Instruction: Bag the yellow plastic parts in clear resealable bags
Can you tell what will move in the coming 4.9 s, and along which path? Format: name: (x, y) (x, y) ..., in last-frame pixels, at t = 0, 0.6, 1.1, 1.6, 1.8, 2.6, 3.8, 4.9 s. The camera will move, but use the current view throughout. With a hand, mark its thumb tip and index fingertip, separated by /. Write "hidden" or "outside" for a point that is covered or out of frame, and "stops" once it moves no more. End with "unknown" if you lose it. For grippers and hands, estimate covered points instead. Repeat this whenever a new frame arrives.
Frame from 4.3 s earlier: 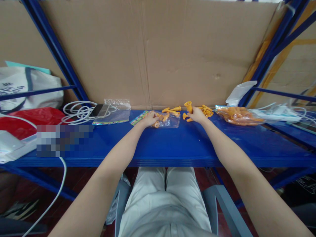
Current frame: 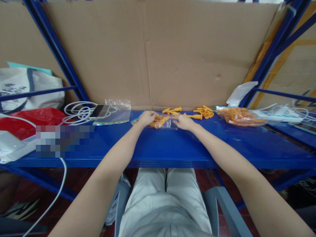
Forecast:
bunch of yellow plastic horn parts: (197, 117) (187, 119) (188, 117) (188, 118) (188, 116) (175, 118) hidden hidden
left hand: (155, 114)/(158, 117) (151, 114)/(153, 116) (147, 111)/(148, 111) (146, 110)/(147, 111) (147, 110)/(149, 112) (147, 109)/(150, 111) (165, 115)/(167, 115) (159, 114)/(156, 113)
right hand: (174, 121)/(170, 121) (186, 114)/(187, 115) (186, 116)/(190, 115) (193, 122)/(193, 118) (194, 119)/(194, 118) (179, 120)/(175, 120) (171, 121)/(168, 120) (170, 123)/(166, 119)

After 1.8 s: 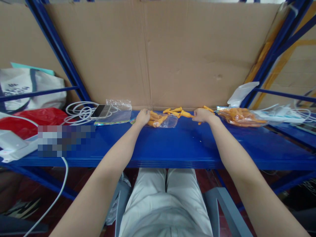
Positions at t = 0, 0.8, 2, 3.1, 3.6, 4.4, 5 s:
bunch of yellow plastic horn parts: (189, 116) (176, 118) hidden hidden hidden hidden hidden
left hand: (147, 110)/(149, 112) (148, 110)/(150, 112) (165, 115)/(168, 115) (160, 115)/(156, 113) (158, 114)/(156, 115) (154, 113)/(151, 118) (155, 115)/(156, 116)
right hand: (195, 119)/(194, 118) (179, 121)/(176, 121) (172, 122)/(168, 120) (170, 123)/(166, 119) (174, 117)/(173, 118) (171, 119)/(175, 123) (171, 119)/(174, 123)

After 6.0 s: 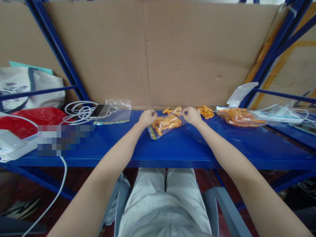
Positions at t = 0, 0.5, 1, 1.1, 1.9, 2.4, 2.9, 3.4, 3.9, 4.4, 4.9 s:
clear resealable bag with colorful header: (165, 124) (165, 128) (166, 129) (166, 129) (166, 132) (166, 131) (166, 131) (164, 132) stops
left hand: (156, 113)/(156, 116) (156, 116)/(156, 117) (159, 118)/(158, 115) (160, 116)/(158, 114) (159, 120)/(157, 118) (153, 121)/(156, 121) (156, 119)/(155, 123) (154, 122)/(158, 121) (159, 122)/(160, 122) (163, 119)/(160, 123) (162, 119)/(162, 122)
right hand: (182, 113)/(181, 115) (179, 115)/(182, 123) (180, 116)/(180, 116) (180, 116)/(179, 116) (178, 120)/(177, 118) (180, 121)/(179, 120) (176, 118)/(180, 123) (175, 120)/(181, 124) (176, 121)/(172, 120) (180, 121)/(172, 123) (178, 121)/(172, 124)

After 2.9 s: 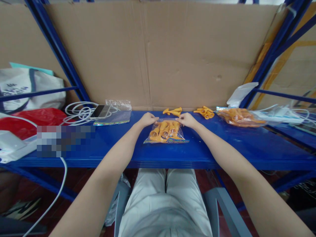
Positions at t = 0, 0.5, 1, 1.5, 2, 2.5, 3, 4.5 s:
left hand: (156, 120)/(155, 124) (154, 123)/(158, 122) (159, 122)/(160, 123) (163, 120)/(160, 124) (162, 120)/(162, 123) (166, 120)/(163, 125) (166, 118)/(167, 120) (168, 113)/(169, 120)
right hand: (176, 119)/(180, 123) (175, 121)/(181, 125) (176, 122)/(172, 121) (180, 121)/(172, 124) (178, 121)/(172, 124) (176, 122)/(168, 124) (171, 122)/(166, 124) (168, 122)/(169, 121)

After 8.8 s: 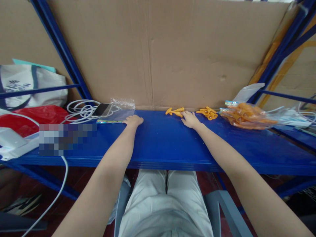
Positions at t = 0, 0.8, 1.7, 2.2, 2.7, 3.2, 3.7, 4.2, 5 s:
clear resealable bag with colorful header: (119, 111) (135, 113) (155, 113) (156, 117) (158, 117) (159, 117) (161, 117) (169, 119) (172, 121)
bunch of yellow plastic horn parts: (178, 114) (186, 115) (188, 112) (180, 110) (183, 116) (178, 119) (177, 119) (172, 121) (164, 123)
left hand: (142, 118)/(135, 116) (150, 121)/(149, 119) (148, 122)/(155, 119) (157, 122)/(158, 118) (156, 121)/(155, 117) (157, 122)/(153, 116) (158, 123)/(155, 116) (157, 115)/(157, 112) (152, 110)/(156, 112)
right hand: (182, 118)/(179, 114) (189, 118)/(192, 117) (192, 115)/(192, 113) (186, 112)/(184, 109) (189, 116)/(186, 114) (183, 119)/(181, 117) (181, 120)/(180, 119) (178, 122)/(174, 117) (173, 126)/(169, 121)

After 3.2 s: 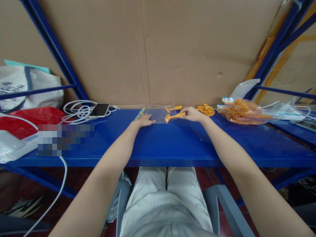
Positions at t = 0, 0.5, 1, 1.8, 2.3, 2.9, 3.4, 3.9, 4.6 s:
clear resealable bag with colorful header: (157, 115) (159, 116) (167, 118) (170, 119) stops
bunch of yellow plastic horn parts: (175, 117) (174, 117) (170, 120) (162, 121) (159, 121) (159, 120) (161, 121) (162, 122) (161, 124)
left hand: (155, 121)/(151, 115) (156, 122)/(153, 115) (155, 114)/(155, 111) (150, 109)/(153, 111) unknown
right hand: (180, 117)/(179, 115) (179, 117)/(177, 117) (176, 120)/(172, 116) (171, 124)/(167, 119) (169, 123)/(165, 119) (168, 124)/(164, 118) (168, 123)/(164, 118) (169, 123)/(166, 119) (167, 124)/(164, 120)

